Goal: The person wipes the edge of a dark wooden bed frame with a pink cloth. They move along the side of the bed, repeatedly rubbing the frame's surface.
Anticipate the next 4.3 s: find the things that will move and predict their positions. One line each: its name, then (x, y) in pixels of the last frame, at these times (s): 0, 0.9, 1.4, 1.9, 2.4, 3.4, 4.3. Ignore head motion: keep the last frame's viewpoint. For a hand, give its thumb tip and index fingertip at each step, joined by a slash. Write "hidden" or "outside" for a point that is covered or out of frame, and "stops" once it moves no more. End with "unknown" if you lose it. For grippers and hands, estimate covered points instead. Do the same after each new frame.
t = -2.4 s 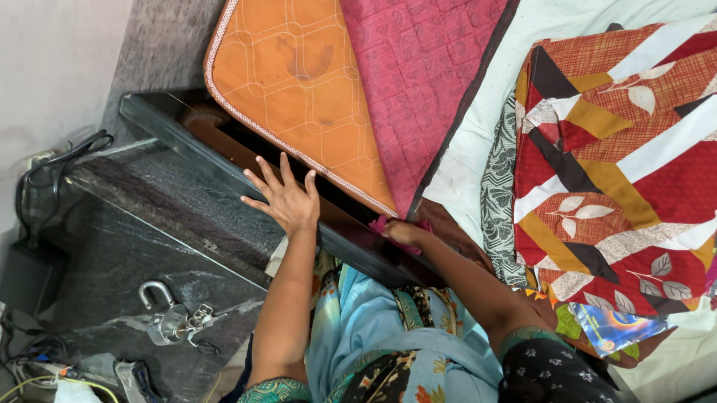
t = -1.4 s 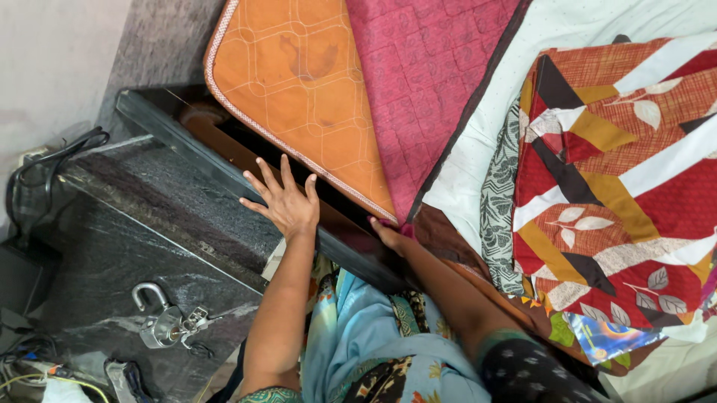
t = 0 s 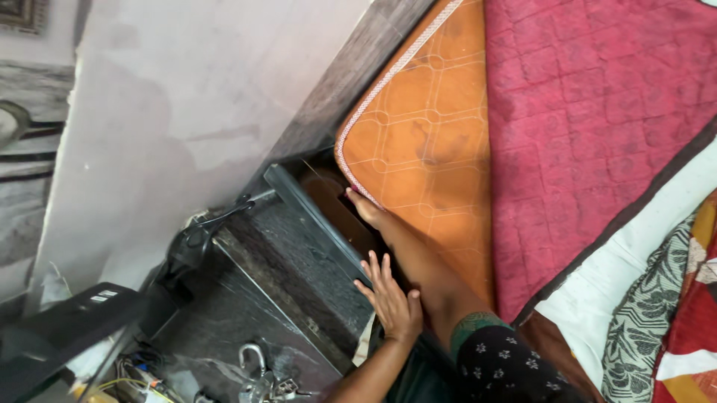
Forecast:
pink cloth: hidden (444, 269) (528, 350) (483, 383) (462, 297) (392, 127) (345, 157)
left hand: (415, 287)/(383, 255) (408, 280)/(372, 247) (418, 303)/(383, 279) (388, 354)/(369, 338) (387, 291)/(357, 269) (364, 237)/(325, 217) (352, 249)/(314, 225)
right hand: (349, 190)/(349, 194) (430, 249)/(424, 251) (563, 338)/(518, 319) (523, 400)/(487, 348) (475, 337)/(457, 306) (360, 169)/(351, 146) (348, 178)/(331, 163)

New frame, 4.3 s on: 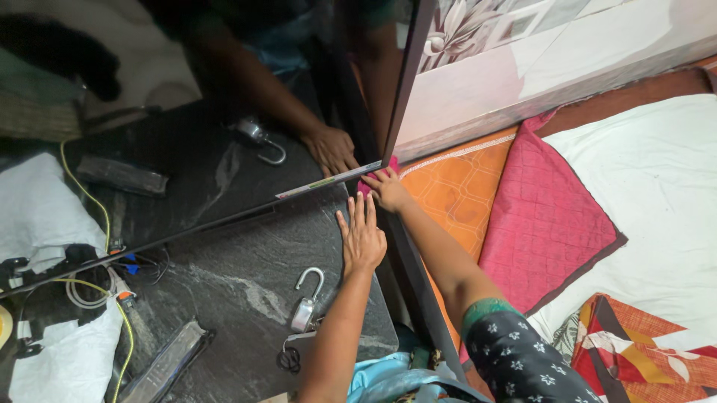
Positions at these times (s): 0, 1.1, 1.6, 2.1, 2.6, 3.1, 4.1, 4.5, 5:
pink cloth: (379, 177) (375, 178) (386, 187) (402, 219) (400, 222) (397, 221) (398, 200) (370, 172) (395, 213)
left hand: (376, 229)/(368, 194) (374, 229)/(366, 198) (376, 226)/(368, 200) (380, 226)/(370, 202) (378, 226)/(371, 207) (378, 228)/(371, 208) (377, 217)/(371, 202) (376, 220)/(370, 205) (377, 213)/(370, 202)
right hand: (369, 191)/(363, 175) (367, 191)/(367, 172) (373, 207)/(373, 181) (397, 251)/(387, 223) (394, 253)/(386, 220) (394, 253)/(393, 216) (380, 217)/(382, 188) (367, 185)/(369, 161) (390, 241)/(390, 211)

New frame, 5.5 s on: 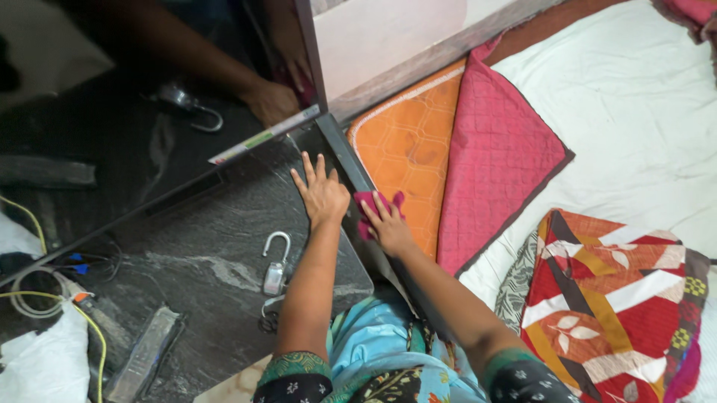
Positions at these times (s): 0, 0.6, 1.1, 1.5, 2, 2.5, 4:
pink cloth: (376, 210) (427, 289) (397, 240) (431, 303) (388, 230) (413, 275) (375, 210)
left hand: (338, 183)/(333, 171) (394, 254)/(397, 236) (386, 270)/(382, 251) (380, 269)/(375, 253) (382, 266)/(378, 263) (379, 259)/(378, 255) (381, 262)/(371, 259)
right hand: (369, 230)/(363, 202) (427, 315)/(422, 289) (392, 263)/(389, 232) (428, 330)/(425, 300) (383, 259)/(383, 225) (409, 296)/(412, 265) (370, 232)/(380, 194)

